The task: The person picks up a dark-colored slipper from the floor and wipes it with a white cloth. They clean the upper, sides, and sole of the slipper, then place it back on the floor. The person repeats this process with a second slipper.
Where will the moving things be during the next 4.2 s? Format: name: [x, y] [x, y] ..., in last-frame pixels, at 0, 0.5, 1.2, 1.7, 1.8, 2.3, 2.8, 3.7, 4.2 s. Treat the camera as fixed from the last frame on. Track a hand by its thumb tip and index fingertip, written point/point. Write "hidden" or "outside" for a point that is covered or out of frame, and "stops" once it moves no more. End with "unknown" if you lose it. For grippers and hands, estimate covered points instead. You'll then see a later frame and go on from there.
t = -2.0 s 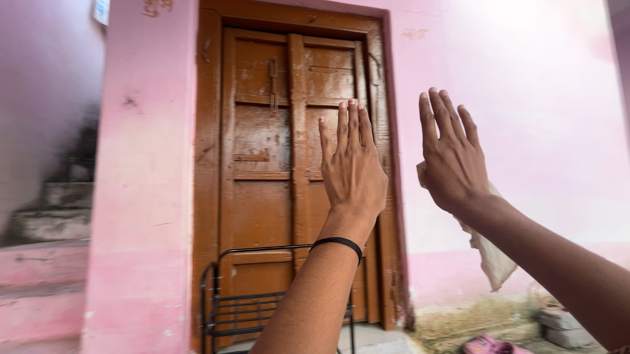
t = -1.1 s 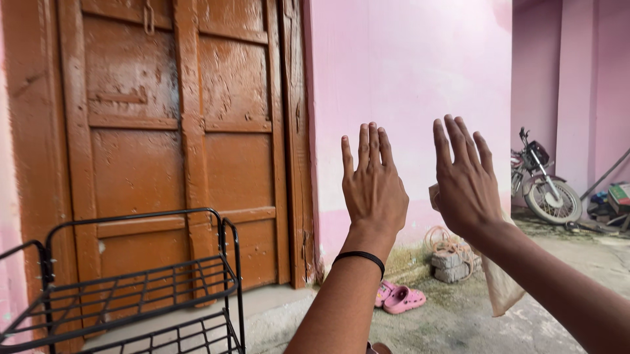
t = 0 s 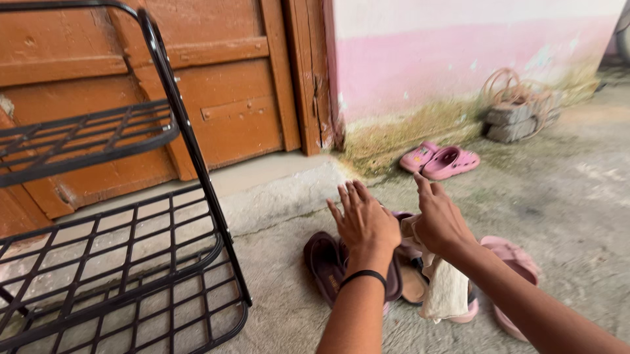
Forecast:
white cloth: [443, 283] [427, 311] [410, 302] [420, 271] [426, 268] [431, 251] hidden hidden hidden
dark maroon slipper: [392, 277] [372, 223] [364, 239] [370, 170] [373, 152] outside hidden hidden hidden
left hand: [384, 208]/[352, 178] [393, 259]/[357, 244] [375, 255]/[367, 262] [378, 196]/[369, 195] [382, 184]/[378, 179] [363, 89]/[368, 91] unknown
right hand: [429, 218]/[420, 174] [402, 253]/[410, 245] [384, 243]/[393, 259] [399, 188]/[395, 207] [402, 173]/[399, 194] [415, 70]/[410, 124] unknown

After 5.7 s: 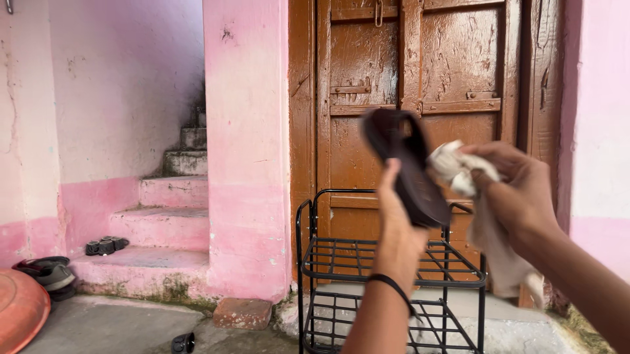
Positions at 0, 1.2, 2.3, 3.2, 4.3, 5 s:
white cloth: [487, 224] [509, 209] [472, 224] [492, 239] [518, 211] [540, 209]
dark maroon slipper: [406, 167] [460, 174] [411, 168] [425, 182] [479, 206] [499, 207]
left hand: [392, 157]/[418, 163] [465, 173]/[450, 164] [396, 162]/[398, 161] [395, 169]/[416, 175] [466, 173]/[429, 163] [487, 173]/[443, 158]
right hand: [473, 172]/[462, 155] [506, 160]/[522, 137] [446, 195]/[437, 184] [469, 201]/[458, 190] [500, 151]/[489, 148] [532, 140]/[512, 134]

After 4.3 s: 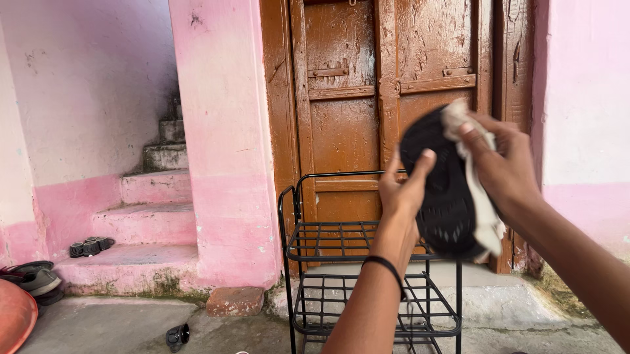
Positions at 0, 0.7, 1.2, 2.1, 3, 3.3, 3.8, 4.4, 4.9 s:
white cloth: [477, 187] [497, 185] [472, 205] [440, 232] [429, 222] [464, 209] [446, 228] [440, 232] [431, 219]
dark maroon slipper: [443, 185] [460, 184] [437, 174] [385, 164] [394, 141] [449, 169] [420, 158] [406, 158] [396, 158]
left hand: [430, 153]/[398, 145] [449, 152]/[409, 139] [433, 145]/[392, 131] [373, 145]/[341, 146] [400, 144]/[372, 128] [449, 155]/[423, 129] [424, 155]/[419, 138] [419, 138]/[387, 147] [409, 140]/[386, 163]
right hand: [460, 130]/[452, 128] [488, 118]/[472, 113] [453, 146]/[461, 125] [423, 181]/[419, 170] [424, 158]/[416, 142] [468, 128]/[468, 111] [440, 155]/[441, 132] [450, 170]/[426, 174] [448, 144]/[431, 127]

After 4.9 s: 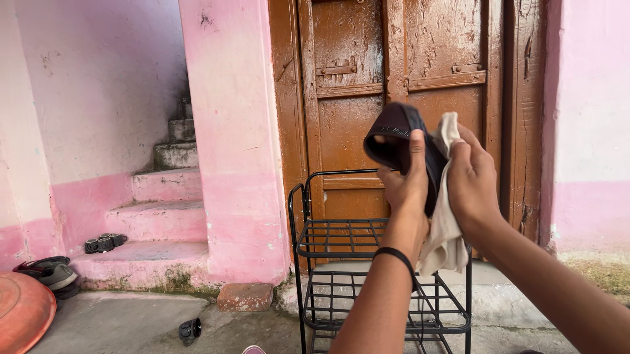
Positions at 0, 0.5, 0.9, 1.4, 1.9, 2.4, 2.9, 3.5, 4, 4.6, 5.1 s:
white cloth: [443, 211] [471, 202] [437, 218] [482, 201] [463, 210] [504, 211] [403, 151] [454, 239] [478, 231] [439, 232] [455, 229]
dark maroon slipper: [406, 152] [444, 153] [390, 142] [451, 158] [432, 159] [458, 157] [392, 136] [404, 139] [451, 153] [398, 147] [412, 144]
left hand: [419, 134]/[396, 158] [446, 154]/[438, 145] [397, 143]/[374, 144] [449, 159]/[427, 147] [439, 160]/[413, 153] [432, 152]/[458, 150] [380, 139]/[395, 137] [400, 139]/[388, 125] [435, 151]/[437, 134] [386, 142]/[404, 144] [404, 138]/[406, 134]
right hand: [459, 136]/[442, 120] [477, 124]/[485, 98] [438, 148]/[431, 128] [495, 137]/[494, 118] [469, 143]/[457, 135] [505, 133]/[490, 119] [422, 174]/[402, 149] [441, 154]/[428, 149] [464, 140]/[457, 131] [414, 157]/[403, 141] [441, 158]/[429, 149]

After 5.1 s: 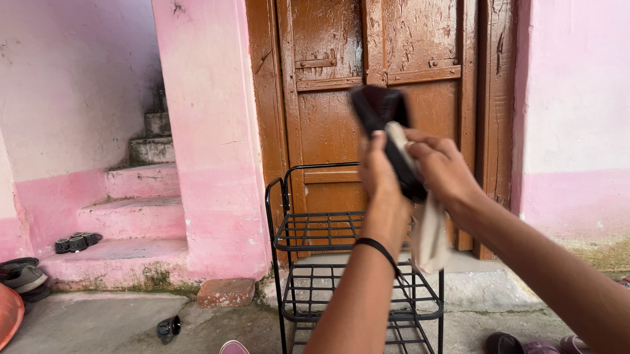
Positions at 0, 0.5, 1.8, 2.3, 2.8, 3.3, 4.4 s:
white cloth: [428, 221] [441, 226] [443, 206] [447, 192] [444, 191] [452, 186] [523, 181]
dark maroon slipper: [387, 138] [422, 140] [420, 140] [408, 140] [409, 134] [423, 137] [426, 181]
left hand: [378, 132]/[382, 128] [409, 140]/[412, 126] [450, 170]/[386, 116] [429, 172]/[365, 122] [429, 174]/[368, 124] [432, 192]/[386, 126] [429, 160]/[415, 157]
right hand: [415, 151]/[403, 143] [425, 133]/[421, 116] [462, 117]/[439, 109] [454, 110]/[435, 106] [450, 109]/[438, 106] [460, 101]/[447, 86] [551, 115]/[551, 99]

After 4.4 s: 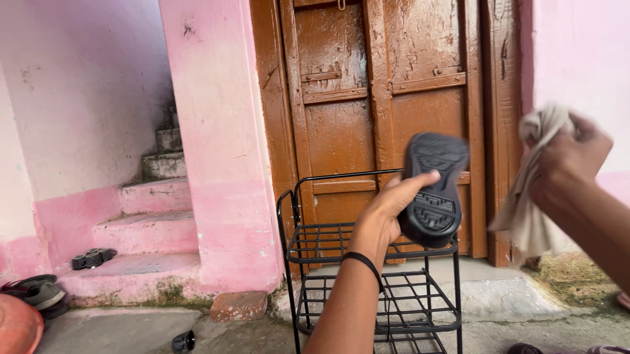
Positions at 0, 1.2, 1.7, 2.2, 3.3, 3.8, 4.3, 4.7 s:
white cloth: [532, 187] [434, 227] [475, 235] [471, 232] [454, 219] [490, 207] [395, 141] [410, 183]
dark maroon slipper: [433, 189] [406, 153] [440, 175] [437, 179] [437, 153] [463, 170] [373, 131] [385, 139]
left hand: [435, 168]/[422, 165] [390, 141]/[421, 141] [426, 145]/[448, 147] [433, 148]/[431, 137] [436, 147]/[442, 133] [455, 168]/[461, 149] [371, 128]/[356, 131] [378, 133]/[385, 132]
right hand: [557, 120]/[556, 105] [406, 165]/[389, 142] [457, 142]/[451, 125] [456, 127]/[448, 114] [455, 122]/[448, 102] [503, 122]/[487, 99] [412, 155]/[387, 137] [424, 144]/[406, 129]

